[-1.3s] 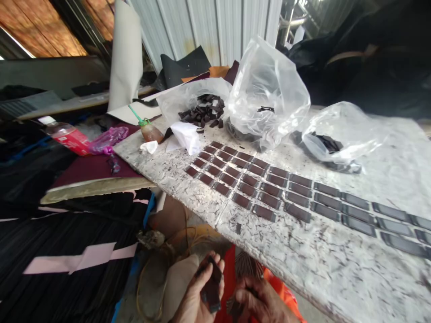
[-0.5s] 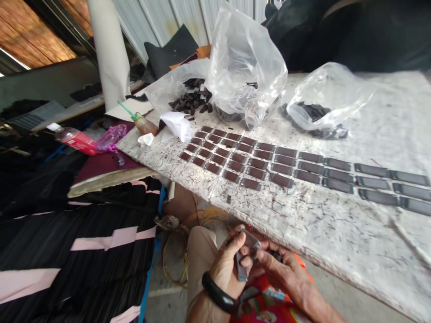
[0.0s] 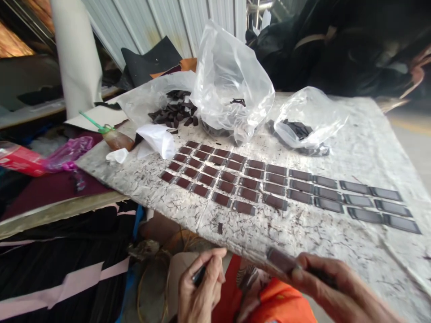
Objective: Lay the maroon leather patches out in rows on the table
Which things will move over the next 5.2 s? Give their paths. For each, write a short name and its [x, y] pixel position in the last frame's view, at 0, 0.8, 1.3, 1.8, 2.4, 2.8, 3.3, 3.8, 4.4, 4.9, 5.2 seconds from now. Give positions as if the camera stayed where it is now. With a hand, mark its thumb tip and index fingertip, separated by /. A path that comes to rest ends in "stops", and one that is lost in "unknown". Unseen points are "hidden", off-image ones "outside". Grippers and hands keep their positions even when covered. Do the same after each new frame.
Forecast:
maroon leather patch: [281, 261] [271, 212] stops
maroon leather patch: hidden hidden hidden [294, 253] [306, 251] [304, 246] [305, 219] [296, 210] [300, 208] stops
maroon leather patch: hidden hidden hidden hidden hidden hidden hidden hidden hidden [282, 234] [299, 234]
left hand: [222, 257]/[224, 255] [255, 239]/[271, 215] [262, 233]/[271, 217] [306, 262]/[291, 242] [291, 255]/[317, 252] [285, 245]/[307, 236] [288, 223]/[296, 216] [279, 220]/[297, 207] [290, 215]/[303, 205] [263, 199]/[267, 188] [267, 217]/[274, 205]
right hand: [289, 261]/[305, 283] [277, 216]/[290, 231] [281, 226]/[289, 247] [306, 243]/[305, 267] [332, 240]/[326, 268] [320, 239]/[323, 263] [320, 212]/[322, 233] [311, 203]/[318, 225] [312, 204]/[330, 227] [293, 235]/[295, 257] [309, 238]/[322, 259]

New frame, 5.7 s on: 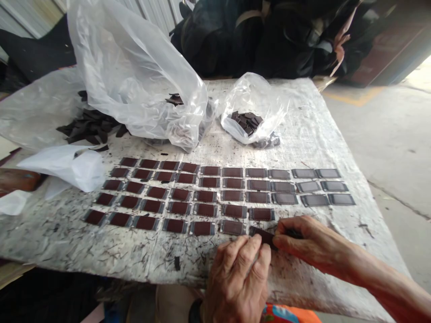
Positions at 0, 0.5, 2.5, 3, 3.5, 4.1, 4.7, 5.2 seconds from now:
maroon leather patch: hidden hidden hidden hidden [252, 126] [278, 231] [301, 220] [290, 215]
maroon leather patch: hidden hidden hidden hidden hidden [273, 240] [274, 265] hidden
left hand: [259, 267]/[271, 251] [266, 262]/[268, 242] unknown
right hand: [275, 241]/[289, 255] [272, 229]/[281, 247] [230, 118]/[241, 123] [235, 113]/[243, 117] [252, 112]/[264, 129] [296, 234]/[295, 237] [318, 219]/[319, 233] [301, 213]/[306, 229]

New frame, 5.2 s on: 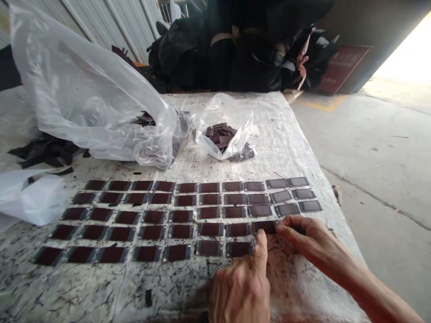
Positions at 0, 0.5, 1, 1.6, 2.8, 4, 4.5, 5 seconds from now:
maroon leather patch: hidden hidden hidden [267, 284] [268, 252] [265, 248] stops
maroon leather patch: hidden hidden hidden hidden hidden hidden [223, 129] [260, 222]
left hand: [245, 270]/[260, 232] [241, 268]/[258, 230] [253, 259]/[255, 226] [248, 260]/[246, 230] [252, 280]/[265, 264] unknown
right hand: [275, 227]/[281, 242] [273, 224]/[279, 240] [272, 235]/[284, 257] [275, 279]/[285, 300] [276, 254]/[292, 277] [221, 138]/[227, 137] [222, 137]/[225, 136] [263, 227]/[277, 223]

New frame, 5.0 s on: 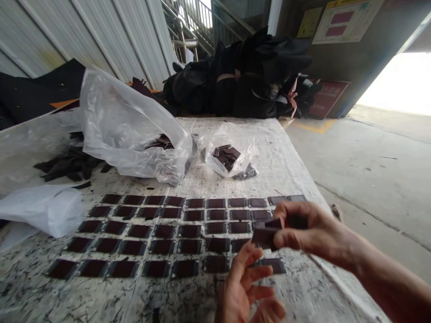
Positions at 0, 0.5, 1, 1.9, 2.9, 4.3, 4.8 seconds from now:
maroon leather patch: [267, 231] [303, 300] [306, 267] [291, 239] stops
maroon leather patch: [263, 239] [297, 309] hidden hidden [309, 271] [295, 260] [295, 260]
left hand: [270, 296]/[250, 246] [312, 310]/[315, 300] outside/[328, 308] [297, 271]/[301, 271] [292, 299]/[317, 289] unknown
right hand: [269, 235]/[281, 233] [316, 269]/[321, 300] [318, 272]/[331, 288] [298, 232]/[314, 241] [323, 265]/[329, 287] [245, 151]/[250, 156] [226, 146]/[233, 150]

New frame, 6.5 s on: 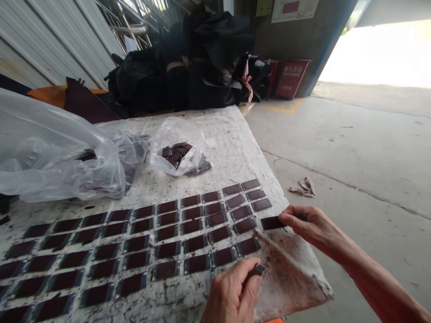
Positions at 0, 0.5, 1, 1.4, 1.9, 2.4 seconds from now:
maroon leather patch: [256, 272] [264, 269] [272, 266] [278, 263] [277, 242] [272, 240]
right hand: [278, 216]/[285, 229] [271, 211]/[277, 224] [270, 231]/[279, 244] [281, 252]/[292, 268] [282, 232]/[288, 247] [279, 232]/[285, 245]

